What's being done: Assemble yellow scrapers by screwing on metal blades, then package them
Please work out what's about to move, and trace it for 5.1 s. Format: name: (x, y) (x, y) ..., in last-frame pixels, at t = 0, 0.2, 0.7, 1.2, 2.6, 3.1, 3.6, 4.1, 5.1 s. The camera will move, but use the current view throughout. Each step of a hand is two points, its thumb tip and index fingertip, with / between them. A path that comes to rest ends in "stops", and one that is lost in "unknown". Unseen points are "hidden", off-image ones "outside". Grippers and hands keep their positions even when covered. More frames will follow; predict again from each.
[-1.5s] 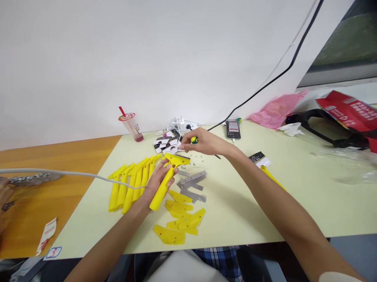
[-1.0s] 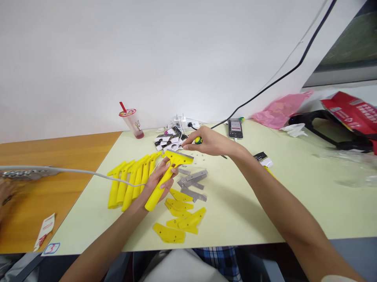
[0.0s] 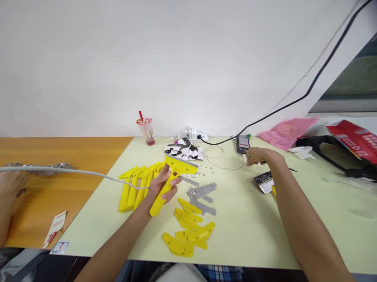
yellow scraper with metal blade: (168, 185) (167, 185) (174, 184) (178, 187) stops
green and yellow screwdriver: (265, 162) (264, 163) (257, 155) (217, 162) (209, 165) (213, 168) (211, 165) (212, 155) (208, 159)
left hand: (172, 173)/(173, 158) (171, 172)/(171, 158) (181, 170)/(177, 164) (185, 174)/(183, 167) (184, 173)/(180, 169) (186, 175)/(182, 170) (184, 173)/(180, 168) stops
right hand: (249, 168)/(248, 163) (249, 168)/(248, 164) (239, 157)/(244, 157) (203, 167)/(204, 170) (195, 174)/(197, 173) (197, 178)/(200, 174) (196, 172)/(197, 173) (208, 158)/(203, 153) (203, 153)/(202, 154)

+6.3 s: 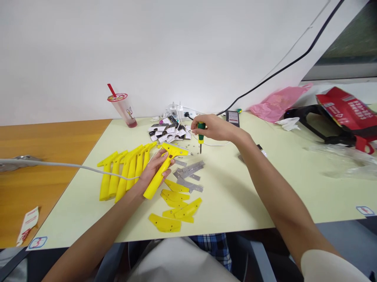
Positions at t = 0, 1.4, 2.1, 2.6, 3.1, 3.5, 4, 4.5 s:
yellow scraper with metal blade: (161, 170) (163, 172) (166, 178) stops
green and yellow screwdriver: (201, 135) (201, 124) (188, 132) (188, 133) (188, 133) (188, 134) (186, 134) (185, 136)
left hand: (171, 154)/(166, 151) (174, 158)/(171, 153) (178, 162)/(178, 158) (178, 162)/(177, 158) stops
right hand: (193, 131)/(193, 132) (192, 119)/(195, 120) (178, 126)/(182, 127) (179, 129)/(180, 128) (179, 128)/(180, 128) (179, 127)/(180, 128) (176, 129)/(179, 130) (176, 131)/(179, 133)

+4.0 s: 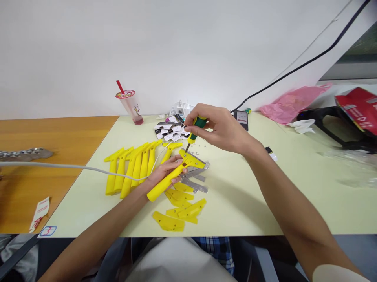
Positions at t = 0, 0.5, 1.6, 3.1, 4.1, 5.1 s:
green and yellow screwdriver: (194, 133) (193, 135) (186, 141) (180, 138) (182, 137) (183, 140)
right hand: (185, 128)/(187, 129) (184, 130)/(187, 131) (185, 140)/(176, 141) (171, 145)/(171, 135) (179, 142)/(173, 136) (178, 145)/(177, 143)

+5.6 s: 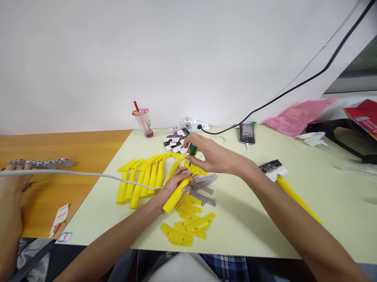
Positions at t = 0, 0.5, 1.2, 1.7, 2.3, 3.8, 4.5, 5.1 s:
yellow scraper with metal blade: (180, 189) (178, 188) (179, 188) (177, 184) (176, 185) (178, 185) (176, 183) (175, 182)
green and yellow screwdriver: (192, 151) (192, 149) (189, 150) (196, 146) (201, 147) (199, 152) (196, 149) (203, 150)
left hand: (192, 171)/(186, 169) (191, 170)/(184, 168) (190, 174)/(184, 167) (188, 170)/(181, 164) (187, 170)/(181, 163) (189, 169)/(183, 166) (186, 167)/(180, 163) (186, 167)/(180, 162)
right hand: (188, 156)/(185, 151) (190, 155)/(184, 150) (186, 156)/(182, 147) (195, 152)/(190, 147) (201, 152)/(196, 146) (201, 159)/(191, 155) (193, 155)/(184, 148) (203, 157)/(198, 155)

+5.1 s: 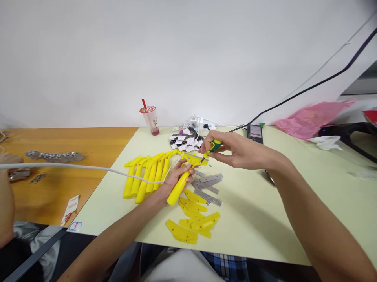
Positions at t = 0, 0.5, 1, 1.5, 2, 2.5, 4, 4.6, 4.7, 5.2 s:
green and yellow screwdriver: (212, 149) (213, 147) (211, 147) (210, 145) (207, 146) (207, 145) (207, 146) (206, 143) (205, 142) (202, 141)
right hand: (212, 156)/(207, 153) (207, 151)/(208, 148) (208, 152)/(204, 149) (204, 149)/(202, 144) (203, 152)/(200, 143) (202, 152)/(200, 141) (203, 151)/(201, 145) (199, 150)/(201, 139) (199, 151)/(199, 139) (189, 148)/(205, 142)

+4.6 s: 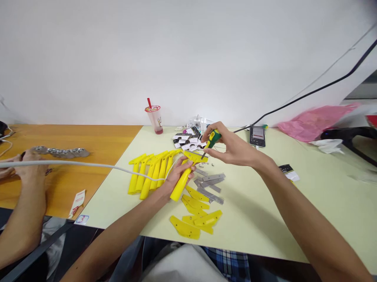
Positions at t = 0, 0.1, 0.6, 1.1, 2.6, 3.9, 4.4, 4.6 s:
yellow scraper with metal blade: (184, 177) (183, 176) (183, 174) (181, 173) (206, 126) (165, 113) (165, 112) (171, 112)
green and yellow screwdriver: (211, 142) (210, 141) (207, 141) (242, 149) (246, 145) (191, 132) (217, 129) (222, 123)
black and white packaging card: hidden hidden hidden hidden hidden (190, 142) (215, 139) (215, 133)
left hand: (195, 162)/(187, 158) (194, 161)/(185, 157) (192, 161)/(185, 157) (192, 159)/(183, 154) (208, 108)/(210, 99) (170, 111)/(171, 110) (183, 93)/(175, 94) (180, 85)/(173, 87)
right hand: (204, 149)/(206, 138) (204, 150)/(204, 138) (194, 147)/(210, 142) (225, 144)/(231, 139) (243, 148)/(245, 147) (187, 142)/(188, 135) (221, 141)/(220, 134) (222, 136)/(222, 128)

